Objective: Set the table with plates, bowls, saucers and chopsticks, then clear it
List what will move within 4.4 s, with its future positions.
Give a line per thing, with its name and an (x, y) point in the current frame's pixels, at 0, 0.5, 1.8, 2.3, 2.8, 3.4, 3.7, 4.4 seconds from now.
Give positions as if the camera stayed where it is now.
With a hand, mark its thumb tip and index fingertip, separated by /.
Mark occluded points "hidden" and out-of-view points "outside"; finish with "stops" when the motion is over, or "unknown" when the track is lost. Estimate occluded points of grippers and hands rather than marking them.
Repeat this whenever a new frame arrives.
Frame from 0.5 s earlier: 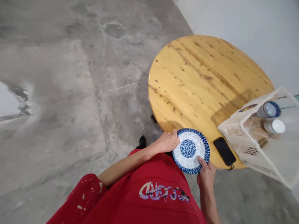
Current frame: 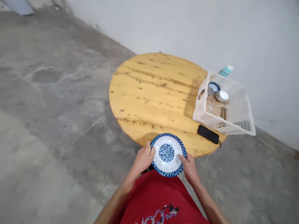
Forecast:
blue and white patterned plate: (167, 154) (161, 124) (163, 85) (164, 85) (165, 84) (165, 80) (167, 88) (159, 119)
left hand: (154, 147)/(153, 147) (152, 115)/(152, 117) (158, 78)/(156, 80) (160, 78)/(158, 80) (159, 76)/(158, 77) (158, 72)/(157, 73) (160, 78)/(160, 79) (155, 109)/(154, 109)
right hand: (179, 155)/(178, 153) (171, 127)/(170, 129) unknown

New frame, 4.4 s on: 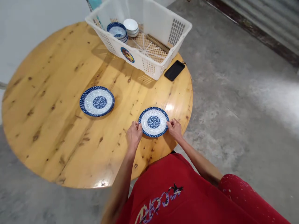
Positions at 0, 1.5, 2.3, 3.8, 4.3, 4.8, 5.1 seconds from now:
blue and white patterned plate: (98, 102) (98, 102) (98, 102) (98, 102) (98, 103) (93, 140) (99, 153)
left hand: (140, 125)/(139, 125) (123, 164)/(125, 163) (69, 218)/(74, 212) (79, 101)/(79, 104) (83, 100)/(78, 103) (75, 134)/(67, 139) (84, 146)/(75, 151)
right hand: (168, 122)/(170, 126) (178, 112)/(177, 116) (111, 203)/(112, 207) (108, 107)/(111, 112) (109, 109)/(110, 111) (105, 153)/(103, 159) (107, 167)/(105, 173)

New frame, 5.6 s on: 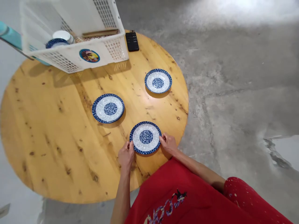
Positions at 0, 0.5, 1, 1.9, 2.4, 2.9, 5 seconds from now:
left hand: (132, 142)/(132, 149) (133, 142)/(131, 150) (134, 143)/(132, 151) (132, 141)/(130, 149) (133, 141)/(131, 149) (128, 172)/(132, 172) (89, 114)/(89, 116)
right hand: (160, 137)/(162, 140) (160, 138)/(161, 141) (171, 130)/(172, 135) (159, 135)/(160, 136) (159, 134)/(160, 137) (170, 140)/(169, 143) (122, 110)/(124, 114)

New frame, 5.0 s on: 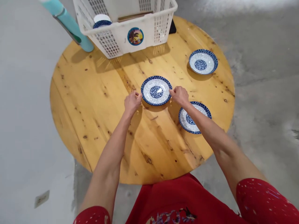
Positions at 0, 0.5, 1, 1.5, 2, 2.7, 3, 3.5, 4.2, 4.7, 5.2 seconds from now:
blue and white patterned plate: (156, 91) (157, 92) (146, 123) (129, 152) (133, 148) (136, 146) stops
left hand: (141, 95)/(140, 98) (138, 86)/(137, 94) unknown
right hand: (170, 91)/(173, 95) (171, 91)/(173, 94) (162, 130)/(165, 140) (142, 162)/(141, 171) (143, 159)/(141, 167) (146, 158)/(144, 165) (149, 157)/(147, 164) (147, 159)/(145, 166) (144, 159)/(141, 166) (148, 166)/(144, 169) (145, 184)/(143, 184)

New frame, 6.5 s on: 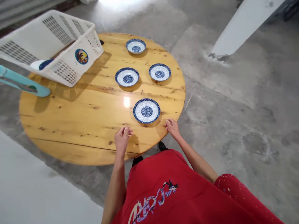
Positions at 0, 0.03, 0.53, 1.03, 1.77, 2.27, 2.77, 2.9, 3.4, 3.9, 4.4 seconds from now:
blue and white patterned plate: (128, 78) (128, 78) (128, 78) (128, 78) (128, 78) (128, 78) (128, 79) (129, 79) (119, 89) (90, 117) (81, 119)
left hand: (127, 129)/(129, 129) (126, 128)/(128, 128) (124, 123)/(126, 127) (135, 115)/(135, 118) (135, 115)/(135, 119) (125, 106)/(126, 111) (119, 83)/(120, 87) (119, 83)/(121, 86) (104, 95)/(110, 99) (79, 127)/(81, 130) (67, 129)/(73, 131)
right hand: (166, 121)/(165, 122) (166, 121)/(165, 123) (155, 129)/(156, 129) (155, 118)/(155, 120) (153, 119)/(154, 122) (159, 111)/(161, 112) (142, 82)/(141, 83) (138, 81)/(138, 83) (129, 92)/(129, 94) (103, 118)/(105, 121) (94, 121)/(96, 124)

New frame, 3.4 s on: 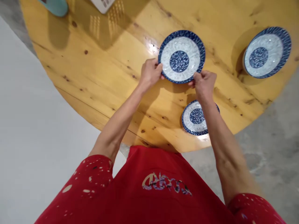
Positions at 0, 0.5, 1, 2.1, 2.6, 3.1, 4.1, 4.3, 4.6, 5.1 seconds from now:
blue and white patterned plate: (181, 58) (131, 93) (118, 90) (117, 88) (117, 85) stops
left hand: (157, 61)/(161, 71) (114, 101)/(116, 106) (99, 98)/(106, 102) (101, 98)/(103, 102) (104, 96)/(105, 99) (104, 96)/(106, 97) (117, 122)/(120, 122) (124, 131)/(127, 130) (141, 141)/(142, 142) (127, 117)/(131, 120)
right hand: (195, 73)/(192, 79) (146, 102)/(147, 107) (133, 100)/(135, 106) (144, 125)/(143, 122) (158, 129)/(157, 126) (185, 134)/(183, 133) (167, 148)/(166, 147) (166, 149)/(165, 147) (175, 155)/(173, 152) (198, 157)/(196, 150)

